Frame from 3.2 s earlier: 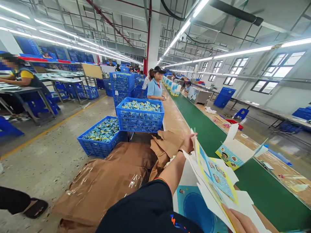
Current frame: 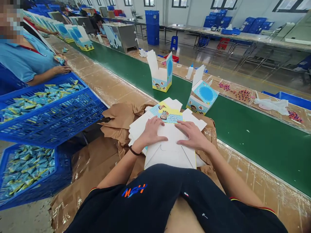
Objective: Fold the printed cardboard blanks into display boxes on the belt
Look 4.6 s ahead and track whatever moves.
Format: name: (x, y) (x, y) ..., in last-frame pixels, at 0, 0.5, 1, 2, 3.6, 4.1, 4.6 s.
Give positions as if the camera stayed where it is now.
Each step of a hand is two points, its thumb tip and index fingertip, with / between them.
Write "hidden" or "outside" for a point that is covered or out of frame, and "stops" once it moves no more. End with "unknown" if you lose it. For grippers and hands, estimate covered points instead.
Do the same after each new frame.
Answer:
blue and yellow printed box blank: (170, 142) (170, 142) (174, 146) (271, 125) hidden hidden (226, 114)
blue and yellow printed box blank: (165, 108) (165, 108) (165, 108) (168, 130) (168, 78) (154, 102) (163, 95)
left hand: (167, 139)/(165, 127) (164, 132)/(162, 119) (153, 126)/(152, 119) (147, 112)/(143, 109) (78, 7)/(57, 1) (110, 77)/(102, 81) (111, 99)/(123, 82)
right hand: (176, 140)/(173, 128) (194, 122)/(192, 114) (193, 130)/(192, 131) (264, 129)/(256, 131) unknown

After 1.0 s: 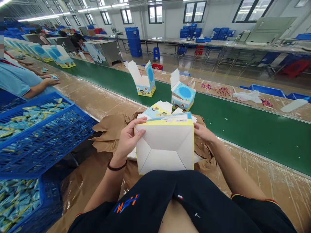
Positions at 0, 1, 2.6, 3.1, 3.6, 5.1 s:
blue and yellow printed box blank: (165, 142) (247, 113) hidden hidden (202, 108) (202, 108)
blue and yellow printed box blank: (159, 110) (163, 134) (152, 85) (144, 109) (150, 100) (161, 139)
left hand: (146, 130)/(144, 124) (139, 120)/(135, 118) (62, 36)/(40, 31) (98, 91)/(90, 96) (101, 111)/(111, 94) (146, 129)/(145, 122)
right hand: (184, 129)/(184, 130) (244, 118)/(239, 120) unknown

